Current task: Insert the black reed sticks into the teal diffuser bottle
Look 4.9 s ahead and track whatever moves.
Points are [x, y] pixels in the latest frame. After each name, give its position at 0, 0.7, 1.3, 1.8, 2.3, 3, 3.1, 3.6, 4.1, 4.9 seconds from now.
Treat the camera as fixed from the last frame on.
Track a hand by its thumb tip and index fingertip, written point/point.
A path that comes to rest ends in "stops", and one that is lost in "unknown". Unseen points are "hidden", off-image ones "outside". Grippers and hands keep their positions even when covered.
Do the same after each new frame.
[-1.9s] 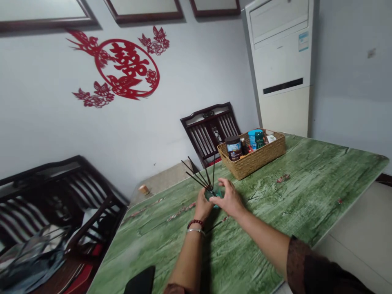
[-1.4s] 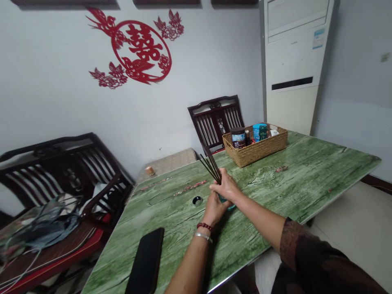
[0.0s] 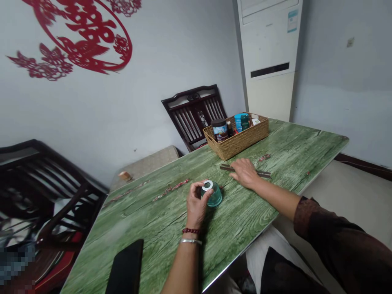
left hand: [211, 188]/[203, 186] [214, 188]/[205, 185] [210, 190]/[208, 178] [207, 190]/[207, 180] [210, 191]/[204, 178] [211, 195]/[207, 180] [212, 195]/[206, 180] [211, 192]/[207, 183] [211, 191]/[207, 182] [207, 188]/[204, 184]
right hand: [230, 177]/[231, 170] [210, 207]/[206, 188] [210, 206]/[208, 188] [209, 206]/[209, 188] stops

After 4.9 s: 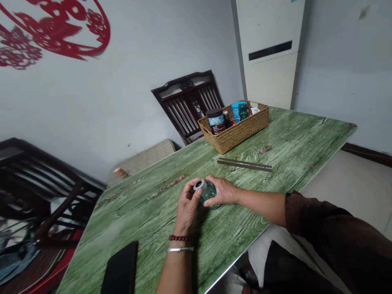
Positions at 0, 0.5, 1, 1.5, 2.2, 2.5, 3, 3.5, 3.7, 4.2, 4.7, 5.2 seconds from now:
teal glass diffuser bottle: [208, 191] [208, 192] [208, 193] [207, 192] [206, 192] [207, 192] [207, 191] [205, 192] [205, 191] [202, 189] [200, 194] [200, 194]
left hand: [202, 188]/[199, 181] [204, 191]/[202, 184] [202, 193]/[200, 187] [204, 191]/[201, 181] [199, 190]/[197, 180] [200, 192]/[197, 179] [202, 191]/[202, 180] [198, 190]/[196, 176] [207, 188]/[201, 179] [205, 184]/[199, 178] [163, 200]/[165, 211] [184, 216]/[182, 227]
right hand: [204, 207]/[202, 184] [204, 208]/[201, 186] [204, 208]/[202, 186] [204, 209]/[202, 187] [203, 208]/[203, 186] [203, 208]/[203, 187] [204, 208]/[202, 185] [204, 207]/[202, 184] [204, 206]/[202, 185] [205, 201]/[196, 186] [211, 170]/[223, 170] [227, 185]/[240, 192]

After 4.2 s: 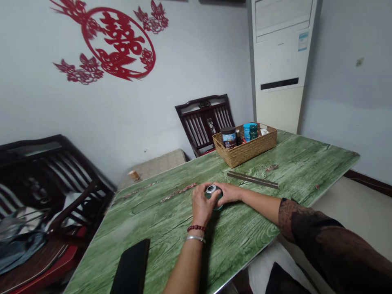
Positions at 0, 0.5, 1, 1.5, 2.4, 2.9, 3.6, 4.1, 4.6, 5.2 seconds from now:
teal glass diffuser bottle: [215, 195] [214, 199] [214, 199] [214, 199] [215, 195] [214, 196] [214, 195] [213, 198] [214, 197] [207, 197]
round ring bottle cap: [211, 189] [211, 189] [211, 189] [211, 189] [211, 189] [210, 189] [209, 188] [181, 196] [183, 204] [182, 207]
left hand: [218, 191]/[213, 185] [185, 198]/[183, 210] [201, 215]/[195, 227] [203, 209]/[196, 223] [216, 191]/[215, 184] [211, 192]/[212, 182] [214, 191]/[206, 183] [190, 195]/[187, 191] [192, 197]/[187, 194] [214, 199]/[206, 187]
right hand: [216, 208]/[209, 193] [226, 178]/[235, 180] [239, 192]/[249, 202] [232, 196]/[244, 203] [212, 207]/[213, 190] [212, 209]/[213, 190] [212, 209]/[212, 189] [212, 209]/[212, 189] [212, 210]/[212, 189] [242, 178]/[240, 177]

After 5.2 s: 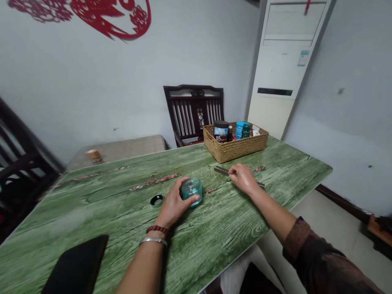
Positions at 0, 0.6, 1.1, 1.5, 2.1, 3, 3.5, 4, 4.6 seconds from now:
black reed stick: hidden hidden hidden hidden [230, 168] [202, 147] [196, 158] stops
right hand: [231, 176]/[228, 175] [237, 177]/[237, 176] [234, 173]/[234, 174] [232, 178]/[232, 176] [235, 167]/[235, 169] [195, 155]/[201, 154] [204, 164]/[205, 165] [232, 174]/[231, 175] [230, 182]/[229, 180]

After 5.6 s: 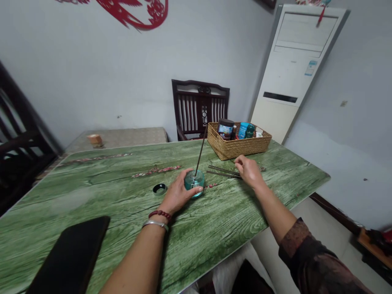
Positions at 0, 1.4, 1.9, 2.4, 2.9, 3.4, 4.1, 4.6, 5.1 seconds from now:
black reed stick: [235, 161] [201, 151] stops
black reed stick: hidden hidden [229, 177] [231, 181] [237, 157] [217, 141] [202, 151] stops
black reed stick: hidden hidden hidden hidden hidden hidden hidden [230, 177] [233, 160]
right hand: [236, 165]/[234, 164] [233, 171]/[231, 172] [230, 177]/[230, 177] [231, 179]/[231, 181] [235, 155]/[236, 154] [213, 143]/[217, 144] [217, 164]/[214, 162] [233, 177]/[232, 178] [235, 165]/[233, 163]

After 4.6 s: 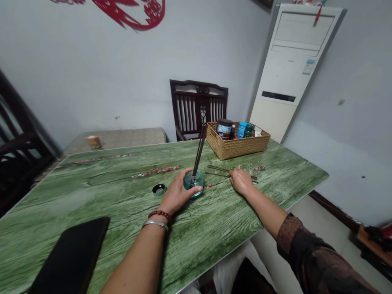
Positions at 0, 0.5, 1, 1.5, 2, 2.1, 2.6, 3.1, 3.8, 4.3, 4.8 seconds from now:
black reed stick: [229, 176] [231, 159] [220, 139] [201, 148] [207, 154] stops
black reed stick: hidden hidden hidden hidden [230, 171] [230, 171] [229, 175] [238, 158] [208, 144] [202, 150] [202, 150]
right hand: [232, 176]/[231, 177] [234, 164]/[231, 162] [216, 143]/[219, 143] [197, 157]/[198, 159] [230, 168]/[227, 168] [232, 172]/[230, 172] [230, 174]/[231, 173] [238, 160]/[237, 159] [201, 151]/[202, 151] [217, 159]/[214, 162] [228, 172]/[230, 166]

